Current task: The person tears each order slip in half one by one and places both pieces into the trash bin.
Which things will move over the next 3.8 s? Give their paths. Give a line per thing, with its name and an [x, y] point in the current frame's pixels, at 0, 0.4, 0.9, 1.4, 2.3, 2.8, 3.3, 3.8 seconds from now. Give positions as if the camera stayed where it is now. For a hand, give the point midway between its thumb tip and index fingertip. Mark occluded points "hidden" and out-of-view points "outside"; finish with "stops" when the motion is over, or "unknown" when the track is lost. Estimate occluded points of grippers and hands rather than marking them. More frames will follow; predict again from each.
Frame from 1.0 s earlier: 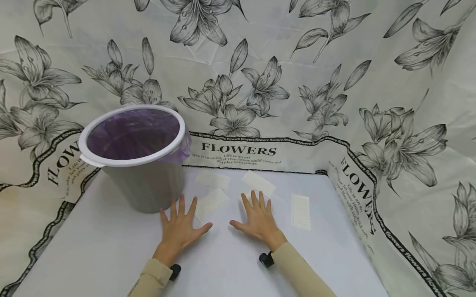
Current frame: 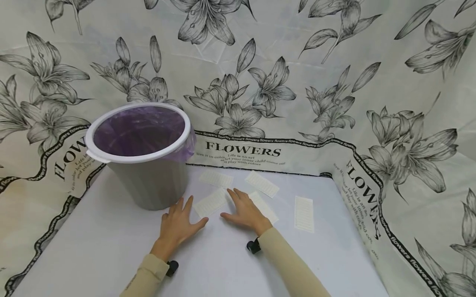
white paper order slip: [211, 202] [211, 202] [212, 201] [212, 203] [210, 212] stops

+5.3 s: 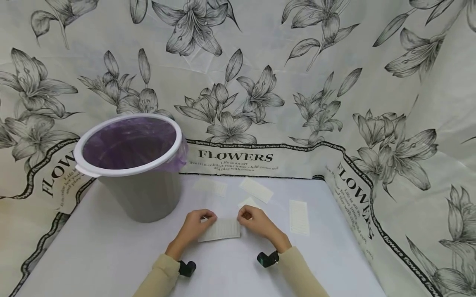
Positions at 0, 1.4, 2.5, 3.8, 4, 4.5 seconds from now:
white paper order slip: [221, 229] [219, 236] [220, 237] [220, 239] stops
left hand: [224, 216] [224, 221] [226, 222] stops
right hand: [245, 216] [227, 221] [230, 223] [230, 225] stops

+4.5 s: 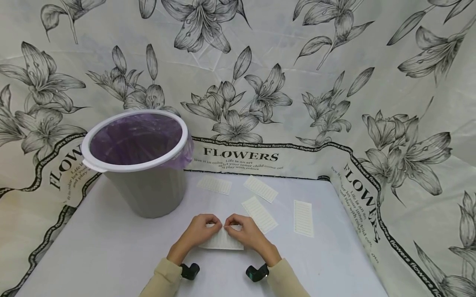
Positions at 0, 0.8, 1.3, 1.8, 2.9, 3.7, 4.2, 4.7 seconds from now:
white paper order slip: [222, 239] [219, 235] [220, 235] [219, 235] [209, 226] [205, 222] [198, 227] [196, 222]
torn half of white order slip: hidden hidden hidden hidden [228, 231] [232, 227] [236, 226] [234, 221]
left hand: [229, 224] [223, 223] [223, 222] [222, 222] [215, 217] [210, 213] [207, 212] [205, 207]
right hand: [232, 226] [236, 224] [237, 224] [236, 224] [241, 222] [246, 219] [249, 218] [246, 213]

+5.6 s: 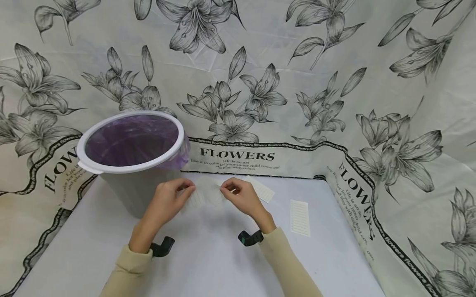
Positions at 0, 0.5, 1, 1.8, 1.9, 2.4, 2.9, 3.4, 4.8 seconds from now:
white paper order slip: [192, 200] [185, 185] [174, 169] [141, 153] [137, 149] [124, 144] [121, 142] [124, 142] [123, 137]
torn half of white order slip: [214, 196] [201, 182] [191, 170] [165, 142] [162, 139] [151, 130] [154, 133] [154, 138] [155, 139]
left hand: [202, 187] [196, 174] [187, 155] [150, 141] [144, 138] [128, 129] [123, 127] [127, 129] [128, 122]
right hand: [228, 189] [214, 174] [203, 161] [178, 134] [175, 131] [165, 121] [166, 124] [166, 130] [161, 126]

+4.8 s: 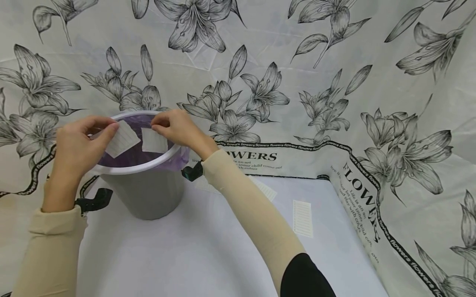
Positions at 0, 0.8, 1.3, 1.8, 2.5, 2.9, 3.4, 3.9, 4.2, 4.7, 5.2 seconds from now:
left hand: [126, 123] [126, 122] [128, 120] [138, 122] [183, 140] [203, 159] [227, 196] [235, 213] [235, 216] [242, 221] [245, 220]
right hand: [160, 127] [166, 121] [170, 122] [175, 123] [209, 137] [231, 153] [248, 193] [264, 210] [270, 212] stops

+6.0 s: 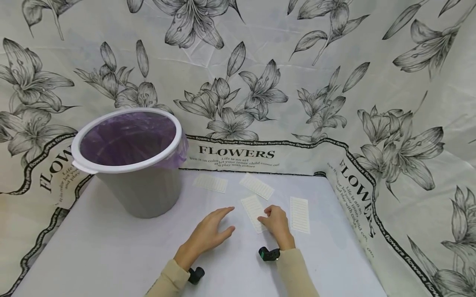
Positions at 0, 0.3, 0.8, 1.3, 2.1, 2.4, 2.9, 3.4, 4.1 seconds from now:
white paper order slip: [254, 214] [255, 213] [250, 215] [235, 223] [231, 235] [231, 235] [229, 236] stops
right hand: [270, 215] [270, 215] [263, 211] [249, 214] [239, 222] stops

